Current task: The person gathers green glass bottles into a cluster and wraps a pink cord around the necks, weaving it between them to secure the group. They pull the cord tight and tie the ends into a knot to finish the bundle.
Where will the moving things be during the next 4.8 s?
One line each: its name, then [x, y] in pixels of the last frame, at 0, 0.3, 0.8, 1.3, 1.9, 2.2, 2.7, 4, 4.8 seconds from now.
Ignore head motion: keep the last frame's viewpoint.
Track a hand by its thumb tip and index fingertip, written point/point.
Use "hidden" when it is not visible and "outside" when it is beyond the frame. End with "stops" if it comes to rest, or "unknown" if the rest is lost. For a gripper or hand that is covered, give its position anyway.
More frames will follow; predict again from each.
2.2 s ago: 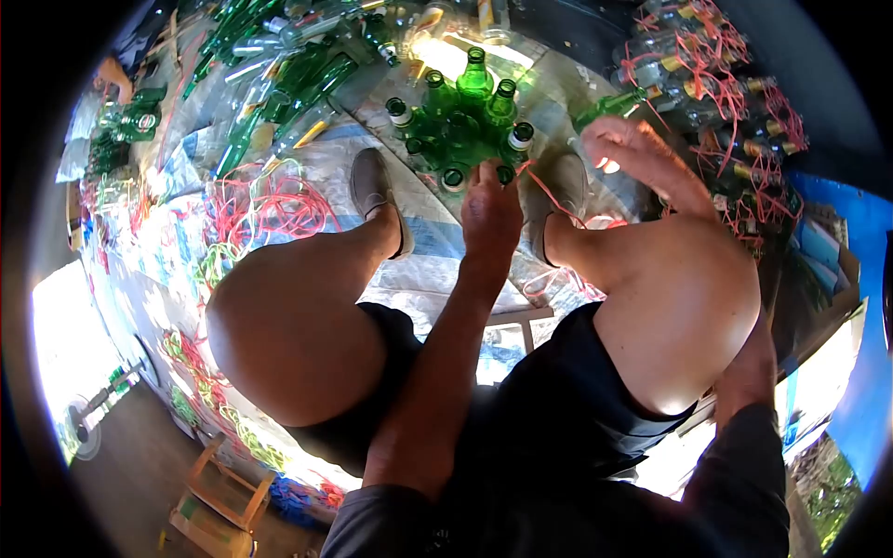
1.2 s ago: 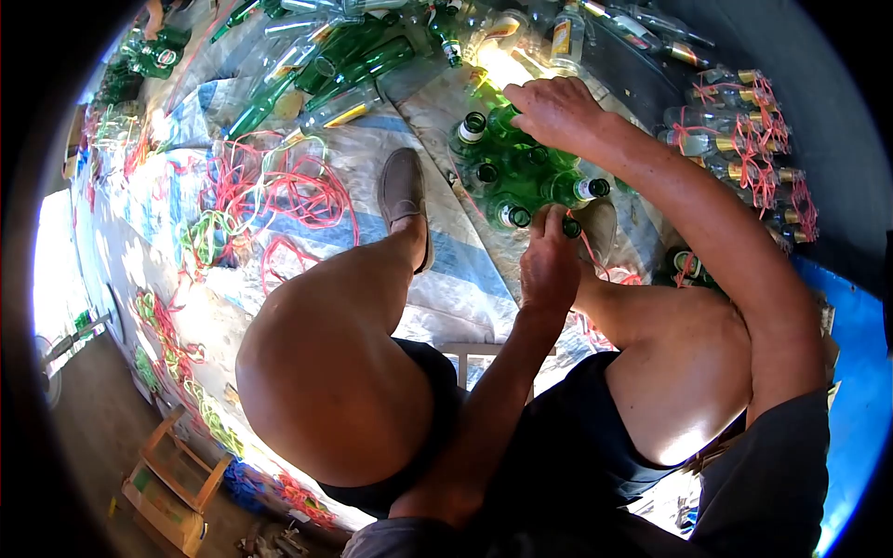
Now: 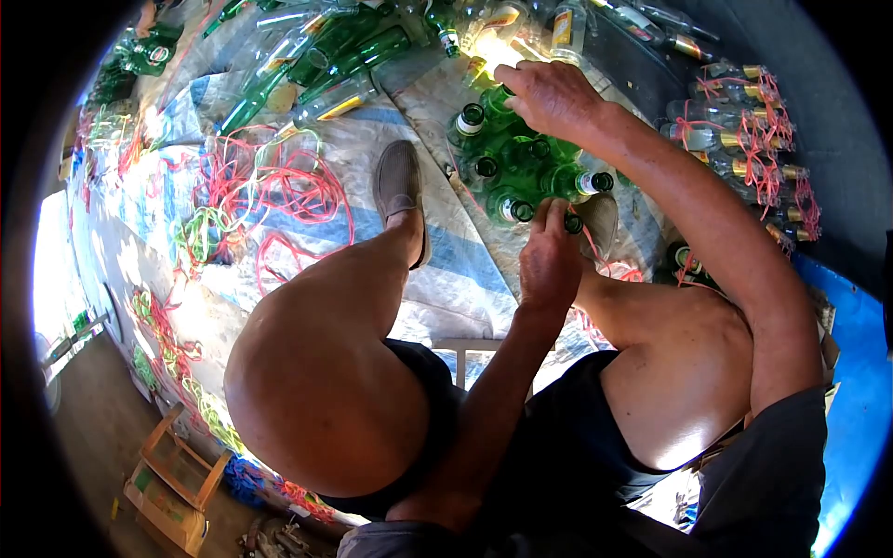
green glass bottle: [677, 181] [677, 181] [677, 181] [677, 181] [677, 181] [677, 181] [676, 176] [608, 207] [559, 186]
right hand: [509, 102]/[506, 78] [517, 99]/[514, 69] [531, 158]/[539, 140] [526, 144]/[535, 128] [580, 115]/[594, 106] [690, 159]/[703, 139] [697, 160]/[706, 152] [655, 174]/[669, 160] [593, 174]/[615, 158]

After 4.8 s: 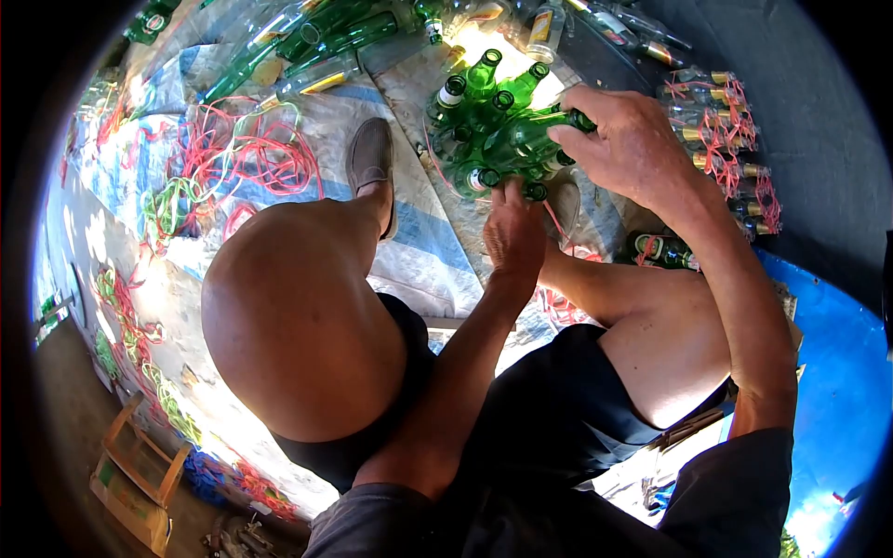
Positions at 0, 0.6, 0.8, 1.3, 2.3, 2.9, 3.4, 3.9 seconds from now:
green glass bottle: [530, 137] [509, 143] [506, 141] [501, 146] stops
pink cord: [557, 222] [557, 222] [557, 222] [557, 222] [557, 222] [557, 222] [552, 207] [568, 196]
right hand: [560, 131]/[580, 120] [533, 152]/[549, 137] [525, 150]/[538, 132] [518, 157]/[526, 144] [517, 168]/[521, 140] [611, 193]/[612, 190] [553, 231]/[558, 226] [572, 209]/[571, 213]

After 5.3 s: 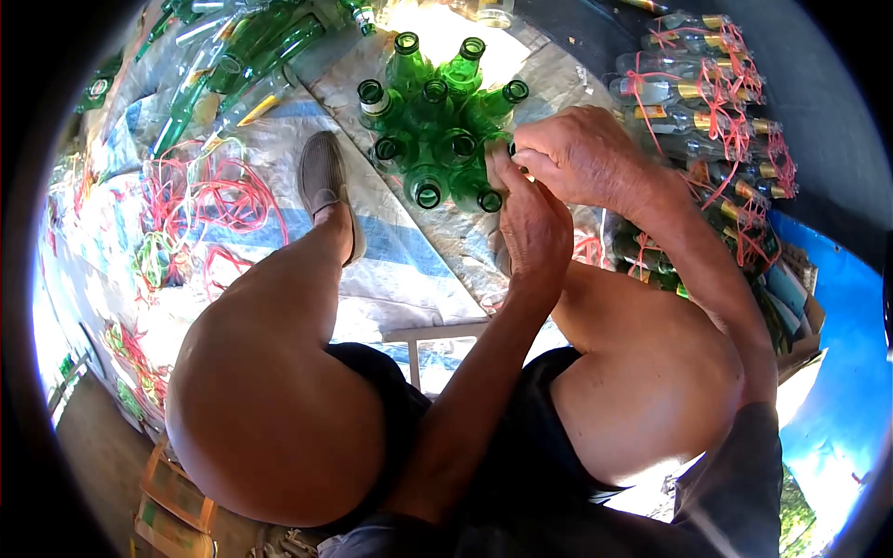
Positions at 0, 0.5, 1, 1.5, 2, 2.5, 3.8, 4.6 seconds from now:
pink cord: [536, 179] [529, 158] [532, 132] [547, 149] [544, 167] [536, 172] [579, 223] [597, 188]
left hand: [545, 184]/[510, 151] [535, 167]/[500, 132] [531, 161]/[507, 132] [531, 159]/[510, 134] [537, 160]/[504, 133] [543, 182]/[502, 152] [558, 223]/[553, 216] [525, 230]/[526, 220]
right hand: [528, 154]/[543, 156] [517, 131]/[537, 133] [532, 121]/[549, 128] [557, 153]/[568, 157] [553, 171]/[560, 175] [549, 182]/[551, 180] [619, 232]/[619, 238] [697, 166]/[691, 177]

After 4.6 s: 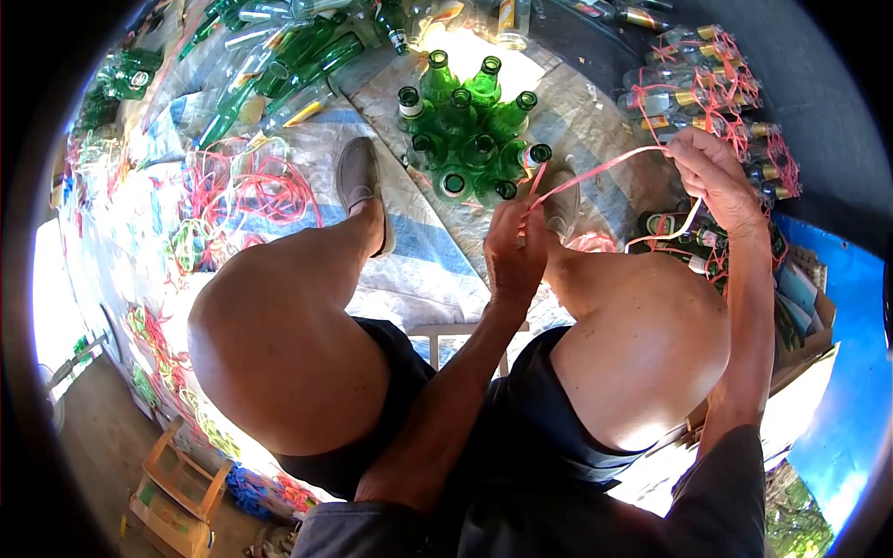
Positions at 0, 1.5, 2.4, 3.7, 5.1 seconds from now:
pink cord: [593, 170] [440, 142] [496, 128] [406, 129] [405, 130]
left hand: [536, 211]/[537, 203] [465, 209]/[486, 209] [464, 209]/[483, 210] stops
right hand: [676, 145]/[674, 156] [470, 115]/[473, 106] [560, 75]/[574, 77] [436, 44]/[455, 45] [491, 44]/[497, 57]

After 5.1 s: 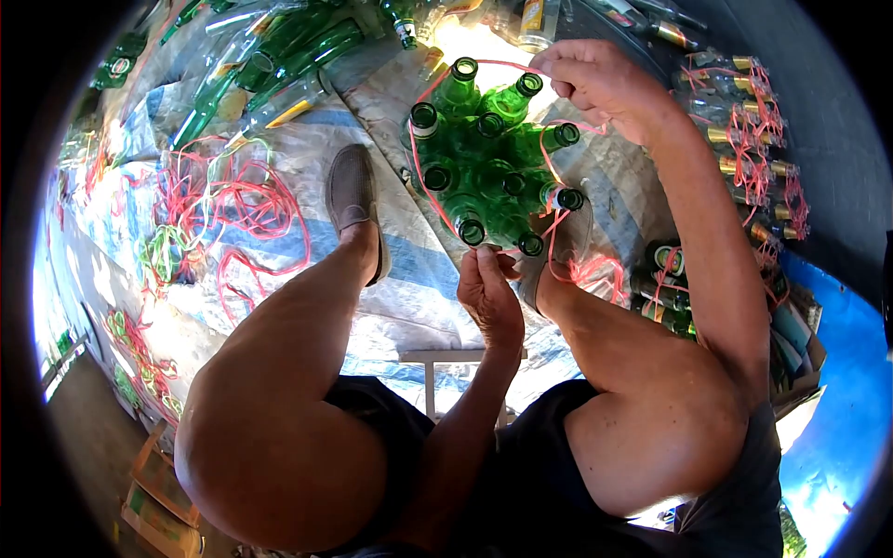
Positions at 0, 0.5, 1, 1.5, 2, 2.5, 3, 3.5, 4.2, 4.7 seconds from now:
pink cord: [417, 160] [418, 161] [416, 157] [416, 154] [417, 159] [433, 203] [443, 208] stops
left hand: [480, 248]/[502, 251] [480, 247]/[502, 249] [482, 244]/[502, 248] [482, 242]/[503, 247] [481, 240]/[503, 244] [517, 264]/[527, 255] [586, 243]/[556, 205] [577, 218]/[545, 193] [567, 212]/[549, 186] [568, 216]/[554, 193]
right hand: [540, 63]/[544, 80] [554, 59]/[534, 61] [556, 77]/[550, 86] [551, 90]/[543, 95] [557, 106]/[551, 108] [593, 162]/[586, 165] [599, 180]/[599, 180] [599, 189]/[595, 186] [597, 213]/[595, 205] [592, 223]/[595, 224]

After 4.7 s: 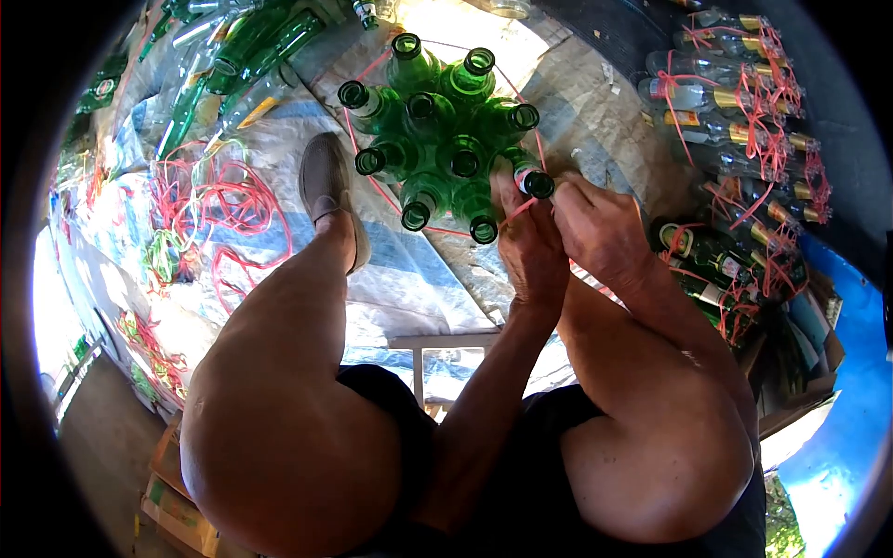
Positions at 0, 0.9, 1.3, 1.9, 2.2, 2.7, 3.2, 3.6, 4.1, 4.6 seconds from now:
pink cord: [386, 195] [387, 194] [389, 193] [388, 193] [387, 193] [385, 194] [383, 195] [510, 219] [541, 209] [515, 203]
left hand: [537, 195]/[517, 170] [559, 215]/[539, 203] [549, 208]/[532, 201] [527, 198]/[501, 169] [528, 200]/[495, 166] [533, 199]/[501, 168] [549, 219]/[533, 190] [557, 217]/[572, 224] [546, 218]/[558, 224] [522, 229]/[531, 225]
right hand: [563, 203]/[566, 205] [534, 231]/[534, 230] [519, 193]/[514, 186] [522, 157]/[533, 153] [530, 157]/[549, 151] [564, 193]/[576, 198] [564, 211]/[572, 212] [561, 241]/[568, 247] [628, 304]/[623, 293] [659, 365]/[658, 356]

